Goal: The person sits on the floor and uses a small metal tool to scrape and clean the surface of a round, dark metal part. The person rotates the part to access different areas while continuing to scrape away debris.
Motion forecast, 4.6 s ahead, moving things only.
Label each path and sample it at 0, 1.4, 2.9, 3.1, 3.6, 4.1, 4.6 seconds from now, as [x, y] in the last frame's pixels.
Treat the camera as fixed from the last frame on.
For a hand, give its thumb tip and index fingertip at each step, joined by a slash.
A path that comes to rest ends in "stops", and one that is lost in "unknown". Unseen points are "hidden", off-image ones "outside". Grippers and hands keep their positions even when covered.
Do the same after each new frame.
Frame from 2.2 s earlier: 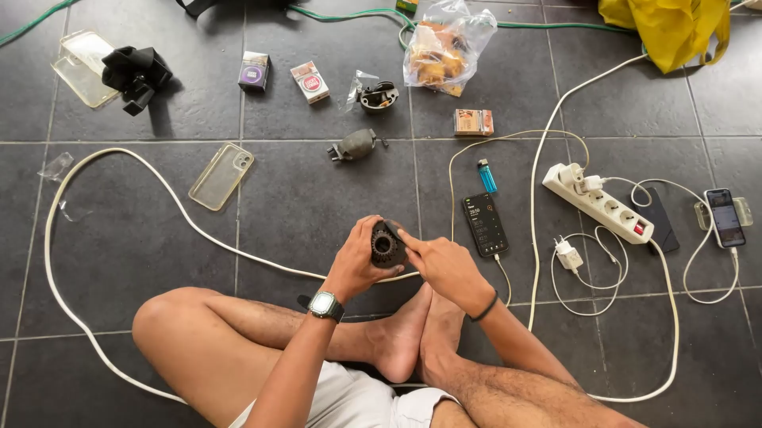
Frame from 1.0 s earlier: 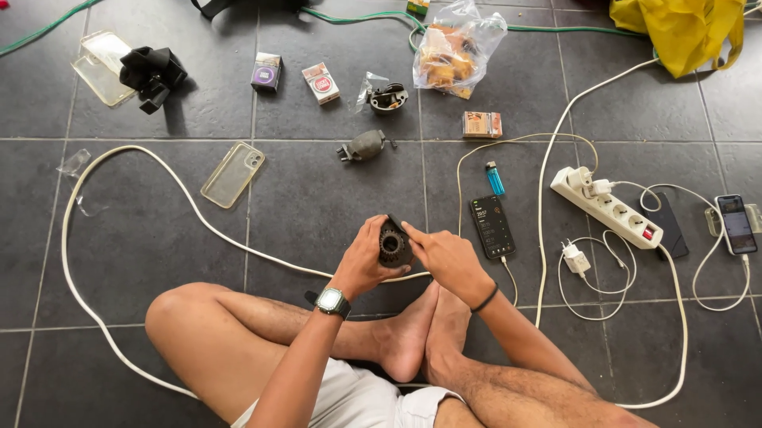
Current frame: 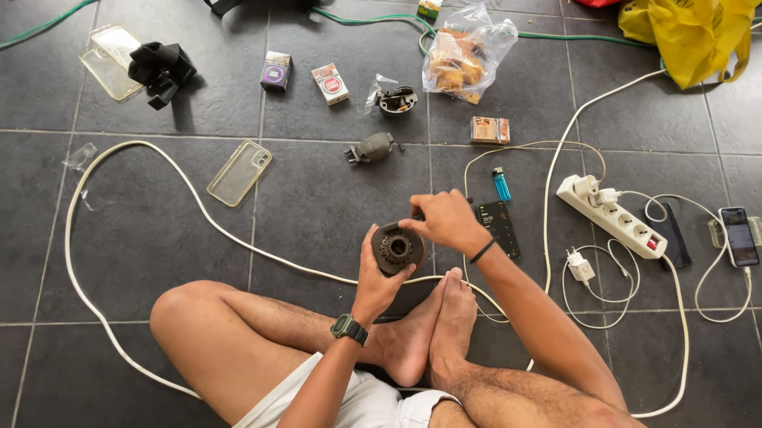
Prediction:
round dark metal gear plate: [398, 248] [398, 249] [386, 245] [387, 241] [387, 238] [378, 238] [347, 250]
small dark scraping tool: [405, 221] [413, 217] [433, 239] [421, 263] [421, 263] [417, 253] [398, 258]
left hand: [413, 264]/[371, 223] [410, 266]/[379, 219] [365, 227]/[367, 216] [369, 228]/[369, 214] [366, 228]/[370, 210] [356, 228]/[361, 209] [317, 245]/[327, 220]
right hand: [402, 223]/[418, 218] [412, 220]/[424, 216] [440, 249]/[436, 258] [419, 268]/[421, 281] [425, 271]/[436, 289] [418, 258]/[421, 266] [400, 263]/[420, 275]

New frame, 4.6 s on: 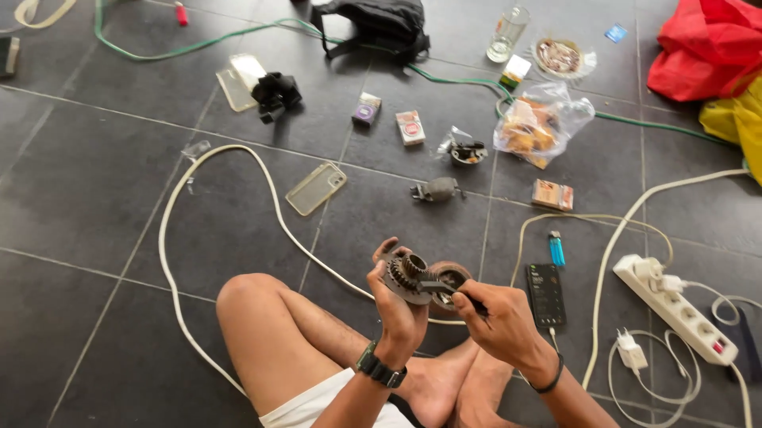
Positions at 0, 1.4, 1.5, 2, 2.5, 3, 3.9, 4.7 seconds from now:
round dark metal gear plate: [406, 273] [430, 274] [430, 272] [442, 276] [449, 289] [454, 291] [461, 277] [462, 276]
small dark scraping tool: [454, 291] [482, 291] [482, 296] [492, 285] [502, 309] [518, 280] [512, 273] [499, 289]
left hand: [381, 263]/[394, 243] [403, 256]/[419, 238] [405, 256]/[420, 237] [418, 252]/[447, 230] [430, 253]/[475, 241] [440, 259]/[481, 243] [470, 288]/[493, 257] [478, 278]/[496, 252]
right hand: [456, 296]/[471, 312] [478, 287]/[493, 310] [480, 296]/[492, 315] [491, 285]/[501, 294] [481, 312]/[507, 311] [511, 284]/[535, 290] [508, 262]/[541, 269] [484, 283]/[516, 283]

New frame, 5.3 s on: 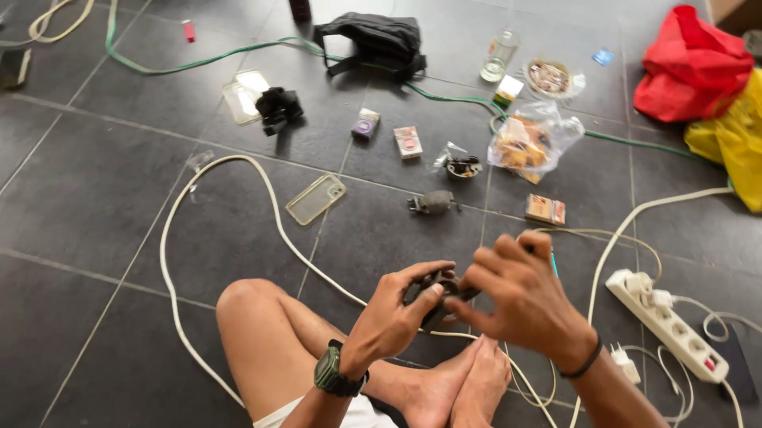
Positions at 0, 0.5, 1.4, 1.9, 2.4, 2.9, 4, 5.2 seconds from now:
round dark metal gear plate: [426, 294] [328, 295] [230, 325] [231, 328] [245, 325] [244, 328] [259, 317] [293, 316]
small dark scraping tool: [457, 298] [355, 296] [236, 327] [238, 314] [253, 299] [261, 289] [276, 287] [317, 282]
left hand: [441, 286]/[456, 267] [328, 281]/[355, 258] [214, 314]/[248, 278] [217, 311]/[249, 271] [233, 312]/[264, 274] [228, 314]/[262, 273] [246, 299]/[279, 261] [282, 299]/[312, 261]
right hand: [442, 300]/[474, 291] [331, 310]/[365, 279] [221, 351]/[247, 306] [218, 345]/[255, 301] [233, 328]/[266, 285] [242, 315]/[268, 277] [254, 321]/[275, 283] [296, 308]/[321, 274]

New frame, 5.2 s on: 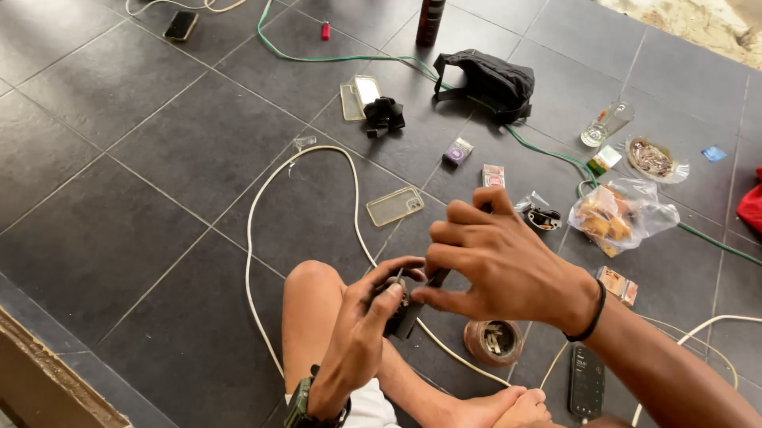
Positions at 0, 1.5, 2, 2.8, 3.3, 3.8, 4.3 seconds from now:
round dark metal gear plate: [399, 304] [491, 319] [537, 329] [538, 334] [517, 312] [527, 312] [531, 311]
small dark scraping tool: [433, 282] [534, 320] [593, 317] [594, 313] [570, 349] [594, 345] [575, 345]
left hand: [398, 286]/[424, 262] [507, 298]/[529, 288] [549, 308]/[569, 304] [547, 312]/[572, 305] [493, 277]/[520, 278] [496, 279]/[519, 273] [502, 282]/[532, 274]
right hand: [410, 298]/[437, 276] [510, 322]/[540, 313] [584, 313]/[623, 314] [586, 305]/[618, 310] [570, 359]/[574, 354] [587, 339]/[597, 352] [566, 339]/[577, 353]

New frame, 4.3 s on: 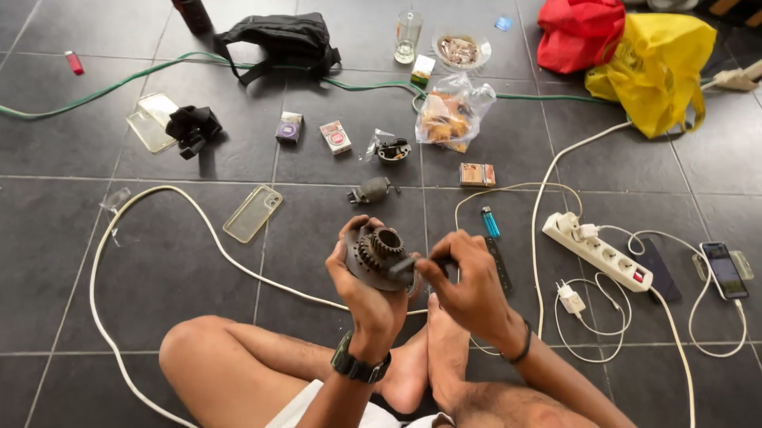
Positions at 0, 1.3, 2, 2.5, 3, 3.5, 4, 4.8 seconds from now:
round dark metal gear plate: [379, 254] [406, 277] [412, 281] [411, 280] [411, 284] [419, 289] [441, 290] [457, 289]
small dark scraping tool: [426, 262] [460, 270] [469, 265] [468, 257] [471, 270] [483, 259] [510, 270] [520, 294]
left hand: [340, 244]/[362, 220] [377, 236]/[435, 225] [386, 238]/[445, 231] [387, 238]/[445, 232] [389, 242]/[448, 238] [402, 245]/[459, 247] [427, 245]/[483, 250] [442, 243]/[495, 248]
right hand: [414, 262]/[434, 266] [455, 283]/[474, 266] [469, 275]/[491, 260] [466, 270]/[490, 258] [465, 284]/[492, 268] [474, 273]/[495, 256] [503, 284]/[524, 270] [514, 309]/[533, 299]

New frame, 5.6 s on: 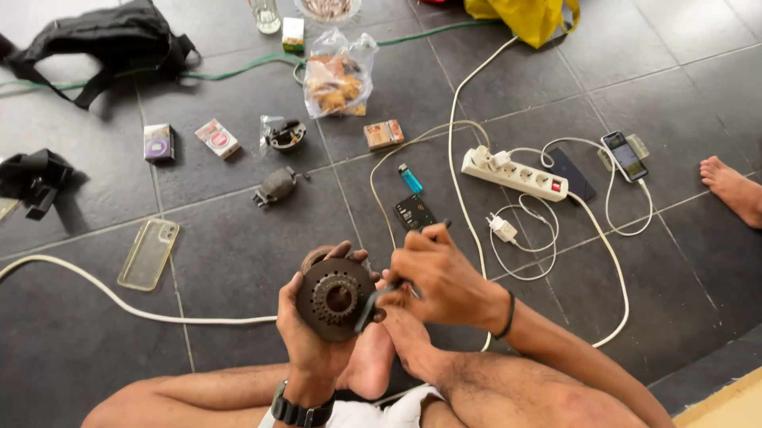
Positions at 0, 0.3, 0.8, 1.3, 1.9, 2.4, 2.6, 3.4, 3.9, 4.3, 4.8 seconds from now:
round dark metal gear plate: [336, 298] [335, 311] [332, 299] [326, 300] [310, 306] [261, 335] [232, 350] [146, 419] [152, 406] [179, 376] [214, 352]
small dark scraping tool: [387, 289] [382, 289] [381, 272] [371, 279] [357, 284] [296, 298] [260, 319] [162, 376] [169, 366] [195, 329] [245, 304]
left hand: [302, 273]/[348, 247] [301, 288]/[345, 262] [295, 283]/[332, 255] [282, 287]/[319, 252] [273, 289]/[314, 261] [214, 323]/[261, 280] [180, 340]/[230, 293] [77, 427]/[132, 351] [83, 412]/[140, 342] [118, 374]/[170, 313] [160, 342]/[208, 292]
right hand: [376, 302]/[397, 285] [375, 295]/[394, 287] [375, 280]/[398, 270] [360, 289]/[379, 276] [349, 300]/[374, 277] [290, 315]/[309, 282] [257, 341]/[270, 305] [156, 404]/[175, 350] [166, 394]/[185, 345] [189, 345]/[211, 300] [239, 318]/[259, 288]

